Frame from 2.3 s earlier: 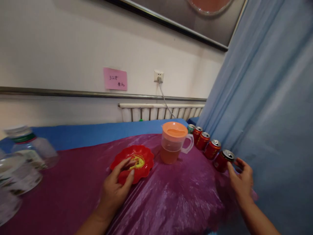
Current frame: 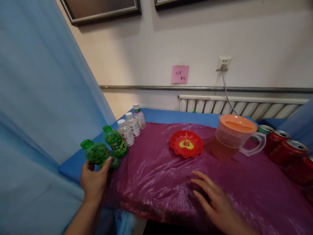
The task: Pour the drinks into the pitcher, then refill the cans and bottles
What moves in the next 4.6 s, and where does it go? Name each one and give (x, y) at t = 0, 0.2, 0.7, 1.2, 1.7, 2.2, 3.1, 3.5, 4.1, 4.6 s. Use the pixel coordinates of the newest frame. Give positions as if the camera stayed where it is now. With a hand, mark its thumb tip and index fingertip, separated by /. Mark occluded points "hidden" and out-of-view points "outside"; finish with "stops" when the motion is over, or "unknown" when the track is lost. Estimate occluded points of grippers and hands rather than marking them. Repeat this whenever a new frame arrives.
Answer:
green plastic bottle: (100, 155) (103, 151) (177, 124) (181, 131) (183, 132) (183, 133) (184, 134) stops
clear pitcher with orange lid: (231, 137) (231, 137) (231, 137) (227, 133) (223, 133) (217, 131) (213, 128) stops
left hand: (111, 157)/(100, 157) (119, 156)/(105, 153) (181, 129)/(174, 122) (183, 137)/(177, 127) (183, 140)/(179, 129) (182, 141)/(180, 129) (183, 143)/(180, 130) stops
right hand: (197, 193)/(190, 183) (207, 189)/(201, 180) (236, 172)/(235, 166) (253, 132)/(249, 136) (251, 127)/(251, 138) (240, 111)/(247, 123) (226, 108)/(240, 118) (225, 108)/(243, 118) (227, 109)/(239, 116) (227, 109)/(238, 115)

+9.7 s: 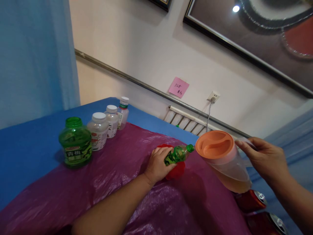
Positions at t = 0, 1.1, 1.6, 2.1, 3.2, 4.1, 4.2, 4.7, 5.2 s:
clear pitcher with orange lid: (223, 160) (223, 160) (223, 160) (223, 161) (223, 160) (223, 160) (223, 160) (222, 160) (207, 169)
left hand: (174, 165)/(174, 150) (174, 165)/(174, 150) (174, 165)/(174, 150) (175, 165)/(175, 150) (174, 165)/(175, 150) (174, 165)/(174, 150) (174, 165)/(174, 150) (174, 165)/(174, 149) (173, 159)/(169, 145)
right hand: (236, 143)/(242, 151) (234, 142)/(242, 151) (235, 142)/(241, 150) (235, 142)/(242, 151) (234, 142)/(240, 150) (234, 141)/(240, 148) (234, 142)/(240, 148) (234, 141)/(240, 150) (234, 164)/(231, 173)

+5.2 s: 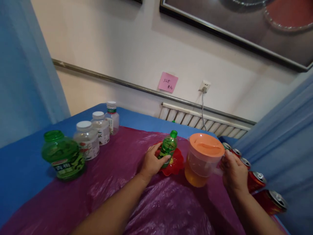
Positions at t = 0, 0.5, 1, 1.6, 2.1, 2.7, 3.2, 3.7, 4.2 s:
green plastic bottle: (168, 149) (166, 149) (164, 145) (175, 162) (185, 175) (273, 194) (223, 139) (221, 140) (220, 142)
left hand: (168, 156)/(163, 143) (167, 154)/(160, 142) (167, 150)/(158, 139) (175, 171)/(169, 149) (179, 185)/(174, 155) (179, 171)/(182, 156) (176, 166)/(178, 157) unknown
right hand: (226, 152)/(225, 161) (229, 161)/(228, 172) (235, 167)/(230, 167) (198, 199)/(208, 177) (189, 191)/(197, 164) (269, 196)/(281, 190) (224, 137)/(228, 137) unknown

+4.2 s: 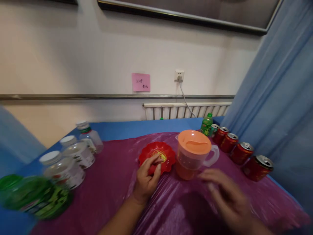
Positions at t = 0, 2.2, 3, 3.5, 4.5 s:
green plastic bottle: (37, 196) (64, 181) (152, 148) (155, 150) (156, 151)
clear pitcher with orange lid: (191, 155) (191, 155) (192, 156) (189, 155) (184, 141)
left hand: (158, 166)/(158, 156) (82, 186)/(58, 182) (155, 152)/(147, 142) (156, 157)/(149, 145) (156, 160)/(151, 146)
right hand: (209, 184)/(203, 176) (227, 187)/(223, 177) (211, 149)/(211, 156) (209, 144)/(209, 151) (189, 118)/(200, 125)

